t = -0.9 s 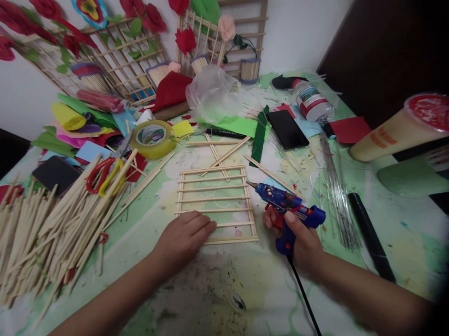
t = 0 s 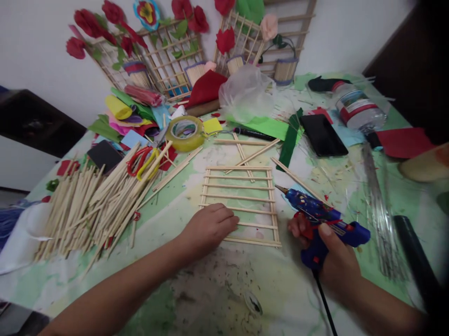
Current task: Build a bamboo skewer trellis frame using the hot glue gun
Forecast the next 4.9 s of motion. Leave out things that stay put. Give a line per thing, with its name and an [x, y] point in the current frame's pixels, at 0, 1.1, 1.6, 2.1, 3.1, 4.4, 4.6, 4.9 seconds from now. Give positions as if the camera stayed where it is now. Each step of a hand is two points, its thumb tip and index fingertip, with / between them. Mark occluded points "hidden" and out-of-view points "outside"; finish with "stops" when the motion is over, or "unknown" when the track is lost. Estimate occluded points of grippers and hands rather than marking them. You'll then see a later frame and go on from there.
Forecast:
blue hot glue gun: [323, 219] [311, 224] [307, 229] [308, 226] [306, 225] [325, 219] stops
left hand: [236, 227]/[239, 220] [195, 217]/[191, 222] [196, 218]/[192, 222] [197, 219]/[193, 222] [200, 220]/[196, 223] [256, 214]/[248, 185] [256, 215]/[249, 185] [257, 208]/[249, 180]
right hand: [319, 224]/[304, 234] [302, 230]/[288, 228] [294, 235]/[291, 235] [297, 234]/[290, 233] [297, 234]/[290, 235] [324, 224]/[304, 234] stops

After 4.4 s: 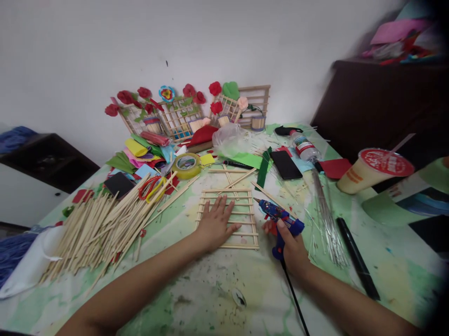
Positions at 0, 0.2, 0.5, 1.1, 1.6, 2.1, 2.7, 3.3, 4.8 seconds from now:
bamboo skewer trellis frame: [227, 218] [228, 218] [228, 218] [229, 216] [224, 218] [197, 185] [215, 244] [219, 241] [218, 240]
left hand: [239, 223]/[233, 202] [240, 224]/[234, 202] [239, 218]/[234, 199] [224, 212]/[225, 204] [238, 245]/[238, 244] [175, 168]/[179, 170] [194, 210]/[193, 215] [198, 212]/[196, 220] [179, 191]/[181, 192]

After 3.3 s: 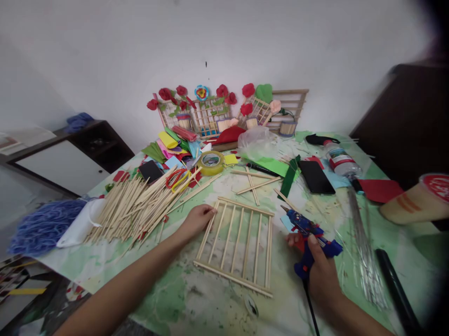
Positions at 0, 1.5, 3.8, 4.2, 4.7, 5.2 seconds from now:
blue hot glue gun: [311, 233] [308, 235] [301, 232] stops
small bunch of bamboo skewers: hidden hidden [212, 189] [217, 187] [212, 185] [192, 165]
left hand: [218, 210]/[215, 217] [202, 186]/[203, 188] [215, 175]/[219, 172] [215, 193]/[212, 191] [208, 191]/[210, 188] [199, 164]/[202, 165]
right hand: [309, 236]/[296, 243] [304, 236]/[295, 244] [296, 238]/[290, 243] stops

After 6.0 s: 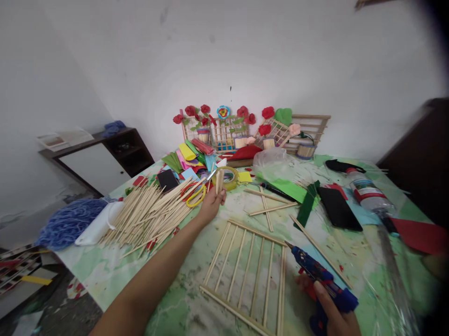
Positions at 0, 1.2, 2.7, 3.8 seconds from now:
blue hot glue gun: [321, 275] [320, 279] [321, 292] [321, 295]
small bunch of bamboo skewers: [219, 183] [236, 208] [225, 209] [225, 209]
single bamboo skewer: hidden hidden [247, 287] [239, 256]
left hand: [224, 191]/[227, 193] [230, 212]/[228, 214] [264, 280]/[260, 272] [253, 249]/[249, 246]
right hand: [315, 281]/[305, 285] [317, 284]/[304, 291] [315, 295]/[312, 315] [317, 301]/[303, 304]

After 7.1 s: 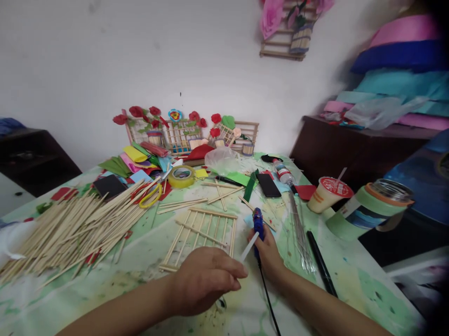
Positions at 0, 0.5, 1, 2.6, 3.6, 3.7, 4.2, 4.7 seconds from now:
blue hot glue gun: [258, 223] [260, 223] [259, 222] [252, 221] [241, 217] [241, 219] [254, 219] [250, 225]
translucent hot glue stick: [241, 259] [248, 258] [242, 261] [244, 272] [207, 257] [208, 258] [293, 242] [293, 244]
left hand: [234, 281]/[238, 299] [244, 287]/[253, 299] [248, 274]/[256, 270] [238, 267]/[255, 264] [232, 231]/[227, 239] [232, 231]/[228, 239] [209, 233]/[208, 235] [203, 232]/[209, 233]
right hand: [251, 232]/[253, 230] [252, 230]/[254, 228] [250, 230]/[254, 226] [244, 235]/[249, 230] [235, 230]/[240, 221] [235, 230]/[240, 222] [252, 224]/[245, 225] [246, 233]/[242, 232]

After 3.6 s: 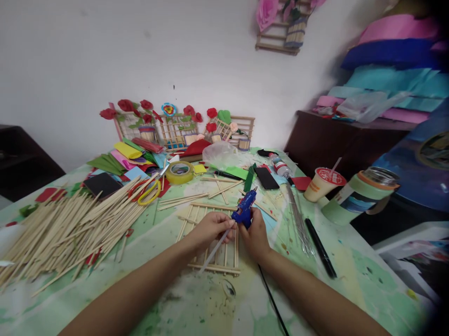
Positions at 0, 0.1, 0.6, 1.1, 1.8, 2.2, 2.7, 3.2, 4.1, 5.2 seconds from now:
blue hot glue gun: [245, 209] [245, 211] [258, 209] [254, 216] [256, 217] stops
single bamboo skewer: [199, 224] [199, 224] [206, 227] [208, 228] [208, 222] [205, 227] stops
translucent hot glue stick: [217, 247] [217, 248] [297, 228] [297, 230] [300, 235] [305, 249] stops
left hand: [239, 221]/[234, 230] [240, 222]/[235, 230] [214, 226]/[214, 228] [207, 225]/[213, 227] [202, 221]/[200, 225] [211, 223]/[210, 225] stops
right hand: [240, 221]/[244, 213] [240, 221]/[244, 213] [257, 215]/[249, 216] [251, 223]/[247, 223] [254, 223]/[248, 227] [255, 227]/[248, 234] [256, 222]/[250, 232] [256, 222]/[251, 233] [256, 222]/[252, 235] [255, 222]/[253, 237]

